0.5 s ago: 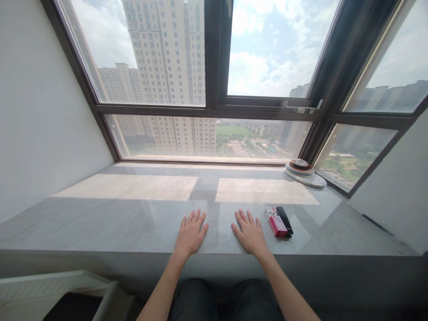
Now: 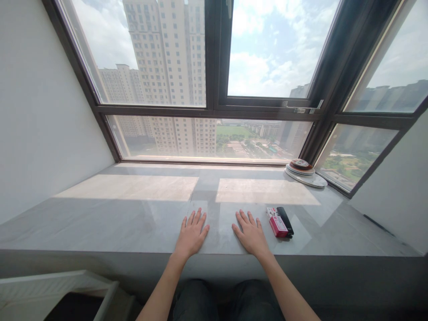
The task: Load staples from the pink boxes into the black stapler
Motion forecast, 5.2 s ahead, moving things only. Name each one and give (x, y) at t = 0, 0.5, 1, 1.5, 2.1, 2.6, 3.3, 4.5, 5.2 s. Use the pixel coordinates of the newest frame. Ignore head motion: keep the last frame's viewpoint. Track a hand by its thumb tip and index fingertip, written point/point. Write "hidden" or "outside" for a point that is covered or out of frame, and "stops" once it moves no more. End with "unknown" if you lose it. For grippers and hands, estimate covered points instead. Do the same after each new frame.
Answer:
black stapler: (286, 221) (286, 221) (269, 221) (221, 220) (234, 225) (233, 227) (224, 223) (231, 223) (235, 220)
pink staple box: (280, 228) (280, 228) (262, 225) (232, 226) (200, 227) (201, 225) (221, 238) (226, 236) hidden
small white patterned box: (272, 212) (272, 212) (258, 211) (204, 211) (209, 207) stops
left hand: (207, 227)/(207, 215) (207, 227)/(207, 214) (208, 226)/(208, 215) (211, 220)/(201, 209) (185, 214)/(181, 211) (202, 221)/(198, 215) (225, 244)/(226, 231) (215, 243)/(213, 233) (215, 242)/(212, 234)
right hand: (236, 226)/(237, 213) (252, 220)/(249, 213) (267, 216)/(264, 220) (221, 215)/(221, 220) (235, 221)/(234, 228) (233, 222)/(237, 223) (224, 224)/(222, 216) (238, 227)/(239, 229) (213, 232)/(213, 233)

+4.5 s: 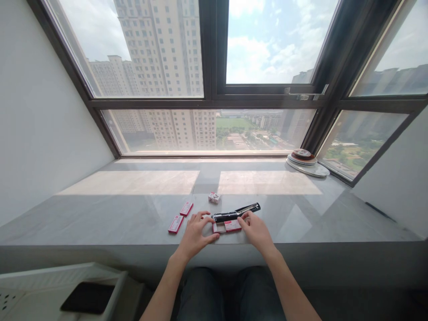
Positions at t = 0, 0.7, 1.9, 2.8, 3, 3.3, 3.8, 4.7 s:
black stapler: (233, 214) (236, 212) (224, 212) (219, 213) (231, 210) (227, 197) (219, 214) (180, 215)
pink staple box: (229, 226) hidden (170, 221) stops
pink staple box: (187, 208) (187, 208) (187, 208) (185, 209) (192, 206) (201, 203) hidden hidden
pink staple box: (176, 224) (176, 224) (176, 224) (184, 226) (197, 223) hidden hidden hidden
small white patterned box: (214, 198) (214, 198) (214, 198) (214, 198) (214, 198) (214, 198) (208, 204) (171, 207)
left hand: (218, 234)/(215, 225) (217, 233)/(214, 226) (230, 230)/(223, 221) (188, 225)/(188, 215) (201, 223)/(198, 206) (213, 217)/(206, 201) (212, 217)/(213, 205) (166, 218)/(168, 204)
right hand: (241, 218)/(241, 220) (215, 223)/(215, 225) (220, 210)/(223, 206) (219, 215)/(220, 210) (228, 206)/(231, 206) (225, 193)/(228, 195) (219, 213)/(218, 211) (188, 209)/(189, 207)

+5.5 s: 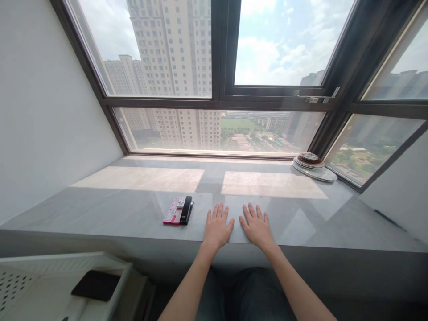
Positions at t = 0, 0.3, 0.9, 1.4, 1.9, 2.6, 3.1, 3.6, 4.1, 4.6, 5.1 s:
black stapler: (187, 210) (187, 210) (187, 210) (187, 210) (187, 210) (187, 210) (187, 210) (187, 210) (187, 210) (187, 210) (212, 210)

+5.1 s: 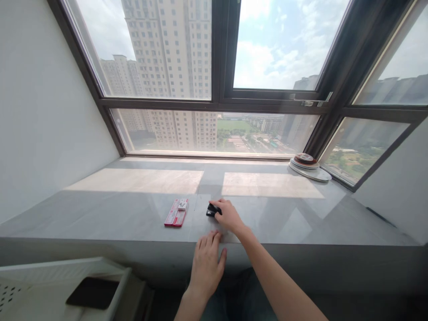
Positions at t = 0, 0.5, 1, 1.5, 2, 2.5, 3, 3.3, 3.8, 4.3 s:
black stapler: (214, 210) (231, 210) (237, 211) stops
pink staple box: (179, 219) (179, 219) (201, 222) (226, 225) (233, 225) (231, 224) (236, 223) (235, 223) (238, 223) (234, 223)
left hand: (222, 248)/(225, 234) (231, 234)/(231, 218) (201, 220)/(198, 209) (225, 230)/(228, 218) (227, 229)/(226, 216) (225, 230)/(225, 217) (229, 227)/(227, 221) (228, 227)/(227, 222) (233, 229)/(231, 221) (224, 222)/(221, 216)
right hand: (218, 213)/(210, 203) (230, 207)/(230, 202) (268, 210)/(265, 207) (235, 221)/(236, 228) (240, 222)/(238, 222) (239, 222)/(236, 223) (239, 226)/(237, 220) (239, 224)/(238, 224) (238, 230)/(236, 222) (229, 215)/(227, 214)

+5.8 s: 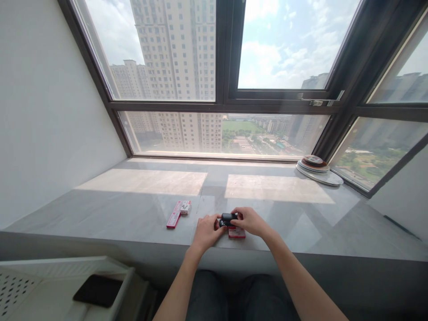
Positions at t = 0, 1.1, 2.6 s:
black stapler: (229, 219) (236, 223) (237, 223)
pink staple box: (178, 208) (178, 208) (179, 219)
left hand: (224, 227)/(223, 220) (198, 219)/(195, 211) (176, 226)/(177, 220)

